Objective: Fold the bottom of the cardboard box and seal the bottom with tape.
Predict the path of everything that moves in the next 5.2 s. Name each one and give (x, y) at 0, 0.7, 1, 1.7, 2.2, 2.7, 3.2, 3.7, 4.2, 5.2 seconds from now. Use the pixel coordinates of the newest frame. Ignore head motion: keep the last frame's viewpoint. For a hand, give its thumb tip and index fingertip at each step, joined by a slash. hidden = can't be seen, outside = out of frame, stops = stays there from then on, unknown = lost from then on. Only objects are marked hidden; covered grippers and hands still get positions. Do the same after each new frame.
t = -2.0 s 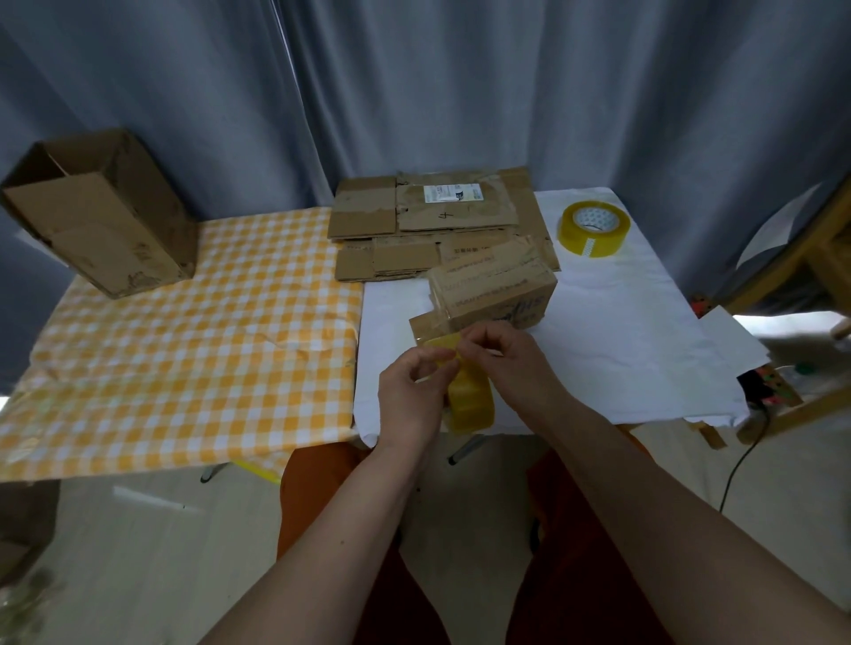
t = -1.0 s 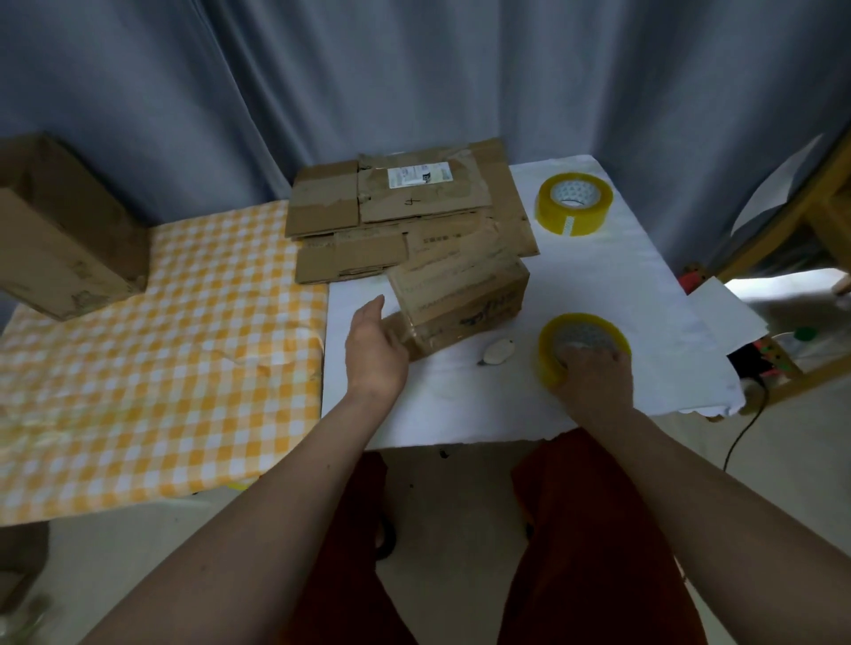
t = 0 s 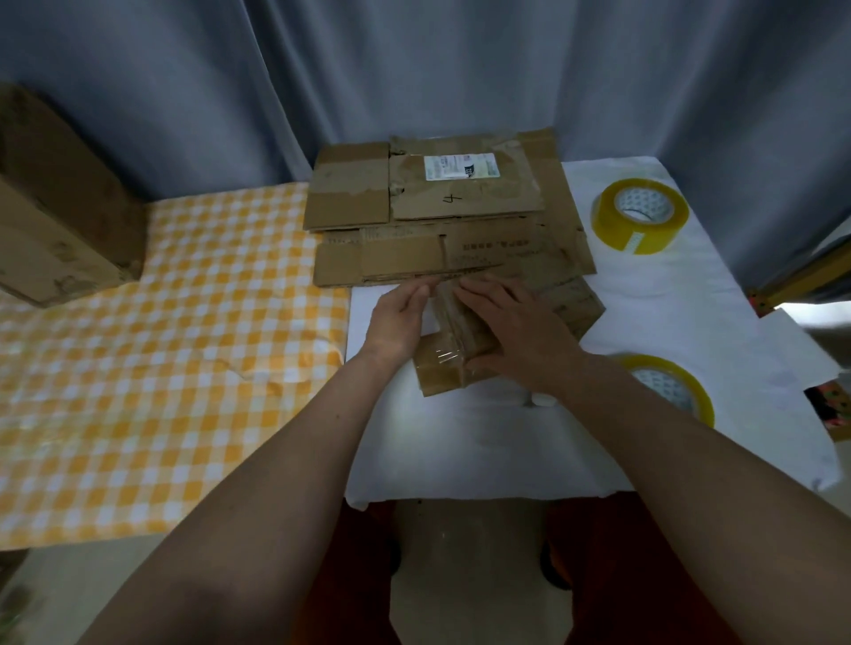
yellow packing tape roll: (662, 391) (662, 391) (662, 391) (662, 391) (662, 391) (662, 391) (656, 412) (572, 407) (517, 457) (550, 411)
small cardboard box: (508, 314) (512, 312) (512, 315) (470, 297) (433, 384) (431, 380) (447, 385) (450, 397) (426, 431) (426, 431)
left hand: (425, 290)/(438, 284) (461, 293)/(428, 279) (487, 342)/(452, 312) (379, 285)/(381, 278) (391, 307)/(400, 300) (478, 443)/(458, 380) (488, 441)/(480, 372) (532, 451)/(482, 320) (495, 467)/(472, 392) (429, 426)/(436, 449)
right hand: (463, 365)/(458, 284) (479, 358)/(461, 286) (490, 352)/(462, 285) (495, 291)/(542, 238) (455, 425)/(474, 422) (488, 407)/(491, 427) (657, 450)/(645, 409) (577, 452)/(567, 408) (521, 477)/(520, 449) (542, 397)/(568, 368)

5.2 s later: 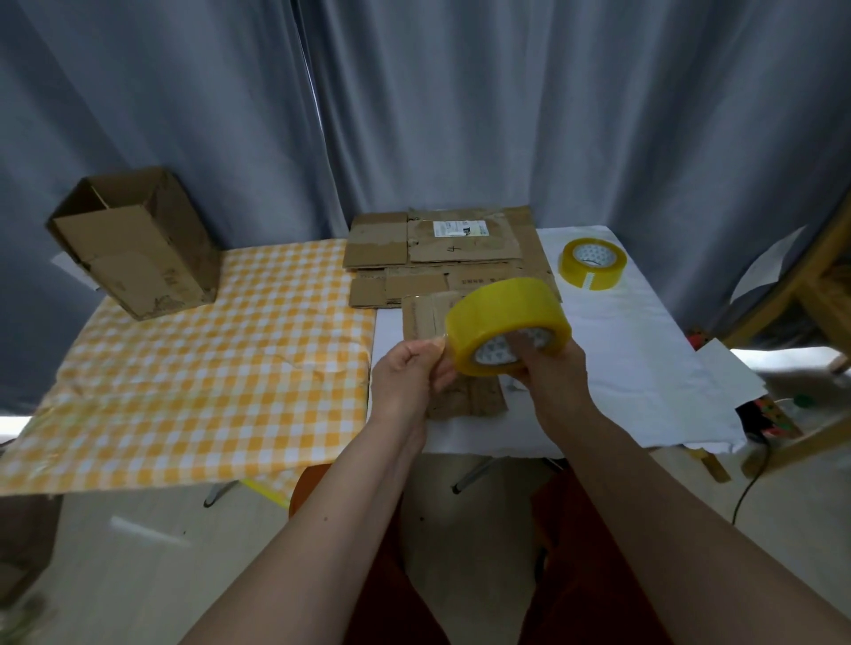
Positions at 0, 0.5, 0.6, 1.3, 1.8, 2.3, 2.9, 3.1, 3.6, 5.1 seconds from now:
yellow packing tape roll: (507, 326) (513, 351) (521, 357) (524, 368) (515, 363) (517, 373) (502, 382) (488, 391) (450, 384) (445, 406)
small cardboard box: (441, 348) (441, 348) (441, 348) (441, 348) (441, 348) (441, 348) (436, 337) (442, 328) (481, 319) (465, 317)
small white cutter: (526, 376) (526, 376) (526, 376) (526, 376) (526, 376) (526, 376) (526, 376) (526, 376) (526, 376) (488, 361)
left hand: (440, 345)/(444, 353) (413, 370)/(425, 384) (409, 373)/(418, 390) (393, 373)/(389, 382) (395, 379)/(389, 388) (420, 387)/(397, 405) (452, 355)/(414, 356) (470, 357)/(407, 326) (457, 352)/(453, 291) (436, 367)/(412, 367)
right hand: (506, 330)/(521, 318) (545, 338)/(549, 317) (552, 346)/(556, 322) (561, 364)/(561, 334) (543, 364)/(547, 333) (554, 379)/(553, 352) (525, 396)/(529, 361) (500, 414)/(503, 376) (437, 406)/(450, 383) (489, 355)/(484, 346)

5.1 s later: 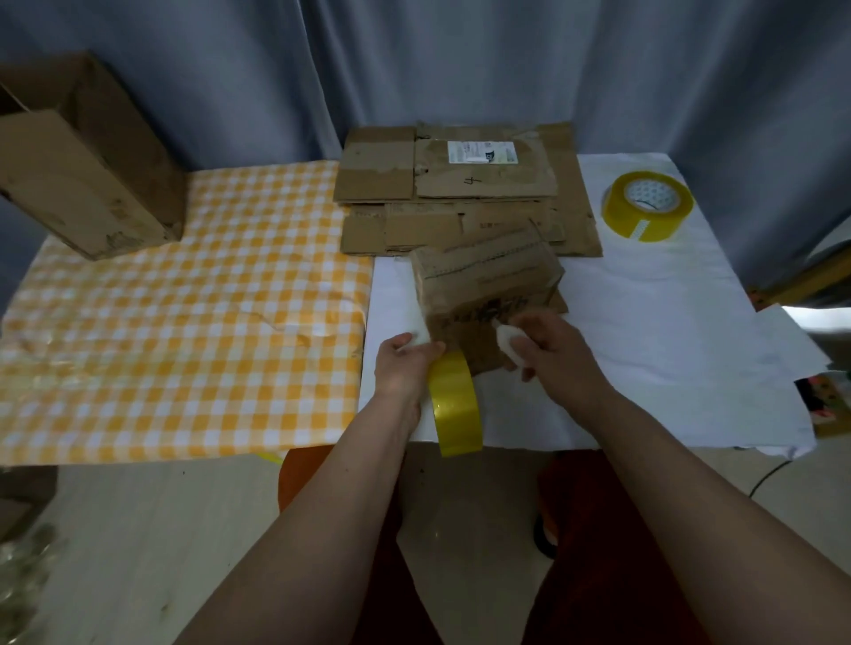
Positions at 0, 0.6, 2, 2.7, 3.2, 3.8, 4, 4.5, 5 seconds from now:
yellow packing tape roll: (453, 402) (456, 403) (454, 406) (460, 418) (478, 414) (479, 420) (484, 415) (496, 417) (496, 411)
small white cutter: (512, 344) (447, 329) hidden hidden hidden hidden hidden hidden hidden
left hand: (444, 343)/(415, 339) (439, 349)/(433, 348) (433, 353)/(429, 353) (439, 368)/(427, 368) (462, 394)/(435, 372) (448, 385)/(449, 364) (445, 382)/(447, 373) (479, 383)/(474, 358) (470, 369)/(472, 372)
right hand: (513, 336)/(508, 323) (443, 325)/(448, 333) (465, 326)/(415, 289) (445, 357)/(455, 371) (476, 354)/(477, 370) (475, 361)/(473, 375) (486, 361)/(485, 371) (491, 361)/(490, 372) (489, 365)/(493, 361)

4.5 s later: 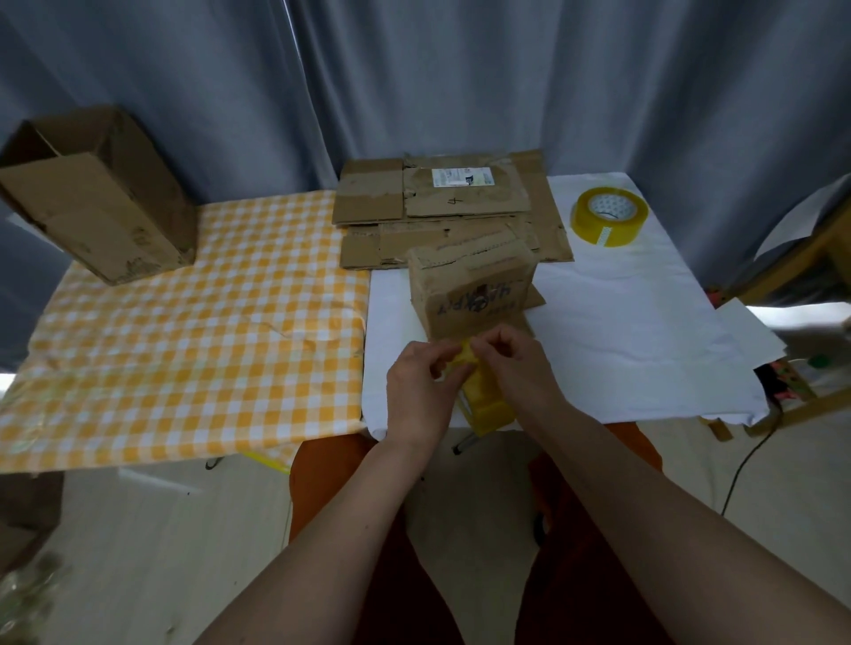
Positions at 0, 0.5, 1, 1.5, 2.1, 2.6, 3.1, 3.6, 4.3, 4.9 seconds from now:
yellow packing tape roll: (484, 391) (483, 386) (516, 342) (594, 352) stops
small cardboard box: (472, 283) (472, 283) (472, 283) (481, 291) (458, 296) (436, 314) stops
left hand: (467, 359)/(462, 339) (459, 348)/(461, 351) (482, 322)/(489, 319) (423, 311)/(441, 285) (411, 290)/(414, 284) (417, 331)/(414, 303) (433, 353)/(417, 308) (411, 383)/(420, 312) (399, 360)/(401, 351) (416, 354)/(427, 312)
right hand: (476, 341)/(477, 352) (475, 345)/(479, 342) (503, 362)/(512, 364) (596, 386)/(591, 391) (488, 281)/(479, 287) (447, 272)/(446, 271) (432, 340)/(439, 307) (425, 360)/(430, 306) (422, 347)/(422, 311) (429, 353)/(431, 317)

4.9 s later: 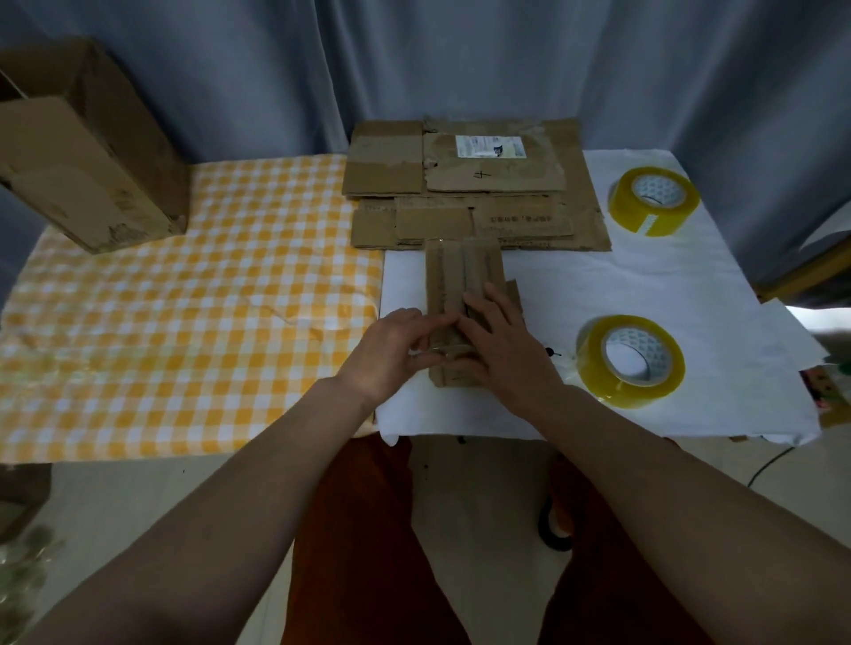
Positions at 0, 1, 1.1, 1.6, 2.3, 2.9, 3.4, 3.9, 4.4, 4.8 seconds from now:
small cardboard box: (467, 309) (466, 294) (465, 293) (440, 297) (418, 311) (422, 298) (417, 287) (253, 194) (178, 165) (174, 171)
left hand: (441, 356)/(455, 309) (449, 319)/(419, 290) (467, 304)/(454, 256) (458, 328)/(447, 271) (429, 326)/(420, 302) (383, 318)/(395, 315) (375, 339)/(378, 313) (176, 218)/(195, 224) (116, 168)/(112, 175) (71, 175)/(81, 188)
right hand: (453, 354)/(457, 312) (491, 312)/(496, 282) (499, 317)/(499, 285) (522, 328)/(530, 317) (488, 300)/(476, 319) (443, 337)/(468, 364) (479, 306)/(471, 324) (281, 214)/(280, 204) (209, 192)/(201, 171) (220, 184)/(218, 187)

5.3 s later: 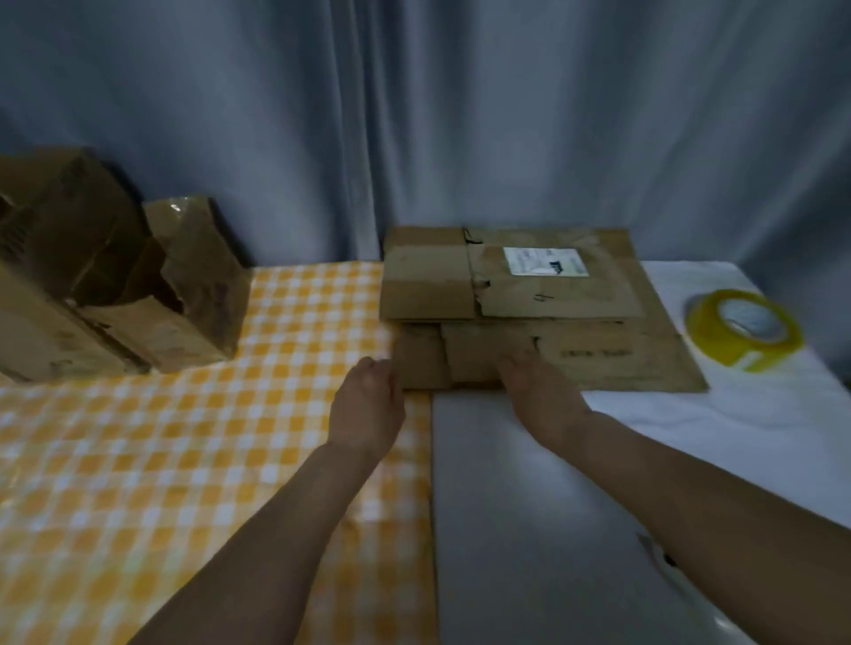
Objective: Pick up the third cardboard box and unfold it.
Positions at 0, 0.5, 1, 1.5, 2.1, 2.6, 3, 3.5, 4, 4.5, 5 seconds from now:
flattened cardboard box with white label: (508, 277) (505, 277) (489, 282) (451, 269) (561, 511) (561, 554) (541, 550) (542, 531) (536, 523) (574, 549) (581, 549)
left hand: (391, 374)/(391, 371) (436, 298)/(432, 309) (435, 306)/(437, 290) (668, 293)/(562, 280) (637, 494)/(646, 519) (661, 556)/(610, 539) (612, 617)/(621, 596) outside/(606, 559) (622, 607)/(608, 552) (674, 572)/(676, 592) (637, 629)/(662, 596)
right hand: (518, 379)/(496, 355) (589, 385)/(568, 340) (632, 366)/(636, 301) (768, 408)/(703, 352) outside outside outside outside/(679, 626) outside outside outside

